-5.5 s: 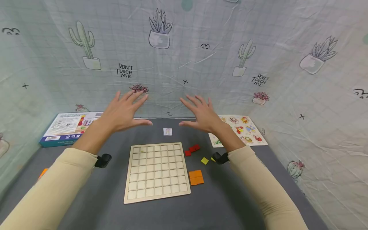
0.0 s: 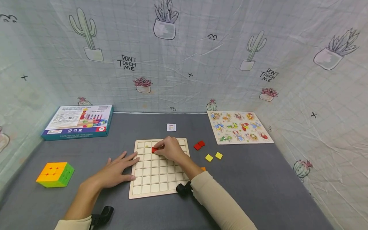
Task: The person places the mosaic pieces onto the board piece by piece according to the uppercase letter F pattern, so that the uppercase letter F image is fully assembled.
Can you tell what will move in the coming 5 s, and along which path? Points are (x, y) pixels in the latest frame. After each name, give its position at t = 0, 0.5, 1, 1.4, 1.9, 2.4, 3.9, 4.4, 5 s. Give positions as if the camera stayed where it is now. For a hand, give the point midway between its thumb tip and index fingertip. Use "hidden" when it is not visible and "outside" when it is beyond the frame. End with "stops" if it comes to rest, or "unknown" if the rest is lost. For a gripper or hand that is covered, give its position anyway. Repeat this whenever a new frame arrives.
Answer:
red square mosaic tile: (197, 147) (197, 147) (197, 147) (197, 147) (197, 147) (196, 147) (177, 146) (165, 148) (161, 148)
right hand: (152, 151) (152, 150) (171, 142) (189, 141) (195, 150) (195, 149) (176, 147) (164, 148) (160, 149)

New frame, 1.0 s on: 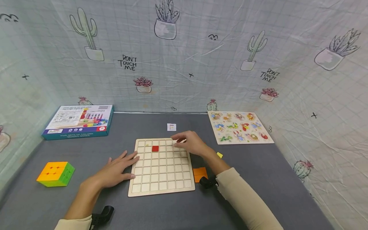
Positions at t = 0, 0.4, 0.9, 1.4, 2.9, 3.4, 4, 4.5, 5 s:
red square mosaic tile: (198, 147) (198, 147) (197, 147) (196, 147) (178, 146) (165, 148) (162, 148) stops
right hand: (171, 142) (190, 141) (195, 150) (195, 149) (176, 147) (164, 148) (161, 148) stops

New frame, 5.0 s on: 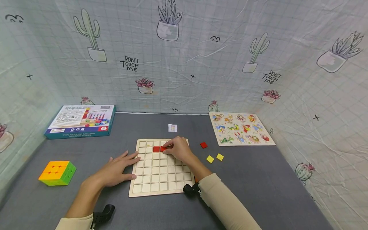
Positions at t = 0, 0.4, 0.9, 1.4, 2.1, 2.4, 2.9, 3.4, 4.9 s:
red square mosaic tile: (204, 145) (204, 145) (204, 145) (204, 145) (204, 145) (204, 145) (203, 146) (203, 148) (194, 146)
right hand: (161, 150) (161, 151) (161, 150) (164, 147) (188, 144) (198, 147) (202, 148) (202, 148) (193, 146)

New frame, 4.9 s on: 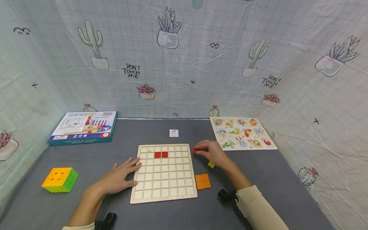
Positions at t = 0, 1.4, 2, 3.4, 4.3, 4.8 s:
red square mosaic tile: (195, 151) (173, 152) stops
right hand: (194, 151) (171, 153) (169, 155) (169, 155) (182, 153) (195, 170)

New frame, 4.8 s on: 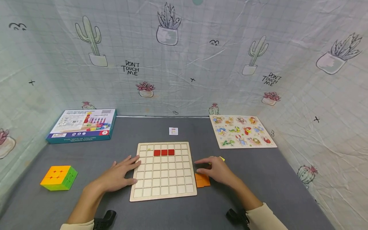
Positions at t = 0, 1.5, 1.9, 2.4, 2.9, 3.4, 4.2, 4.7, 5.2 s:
orange square mosaic tile: (198, 176) (199, 175) (196, 171) (186, 162) (171, 160) (160, 160) (156, 159) stops
right hand: (194, 168) (194, 177) (193, 173) (183, 164) (169, 161) (157, 161) stops

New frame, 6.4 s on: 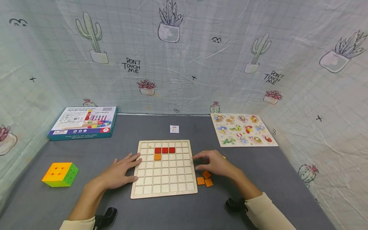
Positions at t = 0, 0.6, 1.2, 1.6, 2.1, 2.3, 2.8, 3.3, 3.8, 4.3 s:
orange square mosaic tile: (206, 174) (206, 174) (206, 171) (203, 167) (193, 161) (188, 159) (171, 163) (159, 164) (156, 163) (156, 164)
right hand: (193, 165) (203, 175) (202, 174) (199, 170) (191, 164) (185, 162) (170, 163) (158, 165) (154, 165) (155, 166)

